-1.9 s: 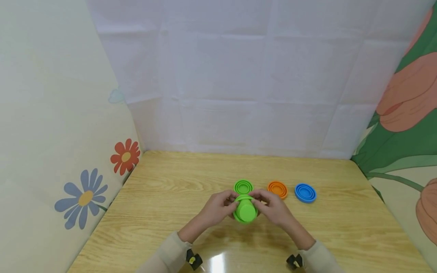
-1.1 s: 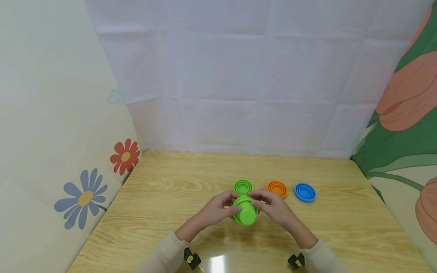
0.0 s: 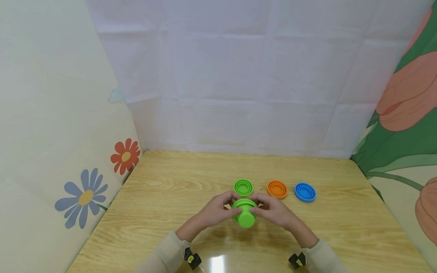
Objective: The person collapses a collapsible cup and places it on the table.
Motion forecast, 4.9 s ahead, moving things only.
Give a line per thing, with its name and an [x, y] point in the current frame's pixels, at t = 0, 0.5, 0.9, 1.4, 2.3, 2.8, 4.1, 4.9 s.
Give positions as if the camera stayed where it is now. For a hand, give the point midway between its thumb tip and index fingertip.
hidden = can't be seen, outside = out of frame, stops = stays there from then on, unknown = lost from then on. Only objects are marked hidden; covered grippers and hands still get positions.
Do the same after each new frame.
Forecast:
green collapsible cup: [244, 212] [244, 212] [244, 212] [243, 208] [243, 204] [244, 208] [245, 206] [244, 202]
left hand: [228, 204] [228, 206] [228, 203] [228, 200] [226, 196] [228, 200] [227, 196] [225, 194]
right hand: [233, 203] [231, 205] [232, 203] [232, 198] [235, 195] stops

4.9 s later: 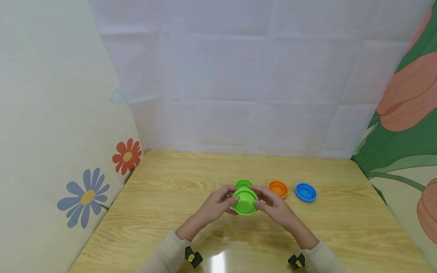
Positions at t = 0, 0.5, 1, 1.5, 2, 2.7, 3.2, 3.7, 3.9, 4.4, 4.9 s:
green collapsible cup: [244, 202] [246, 205] [247, 206] [245, 207] [246, 207] [245, 208] [246, 207] [246, 206] [244, 204] [245, 201] [252, 207]
left hand: [226, 194] [227, 198] [229, 198] [229, 200] [228, 198] [227, 200] [227, 199] [227, 198] [226, 196] [227, 201] [236, 212]

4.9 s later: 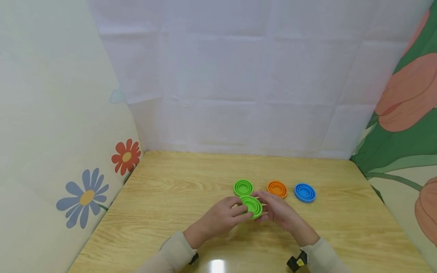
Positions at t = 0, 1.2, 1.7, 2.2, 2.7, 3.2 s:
green collapsible cup: [251, 207] [247, 195] [239, 189] [230, 186] [222, 184] [214, 183]
left hand: [235, 212] [224, 189] [218, 183] [210, 181] [202, 177] [195, 178]
right hand: [238, 194] [238, 186] [231, 181] [222, 178] [213, 176] [207, 177]

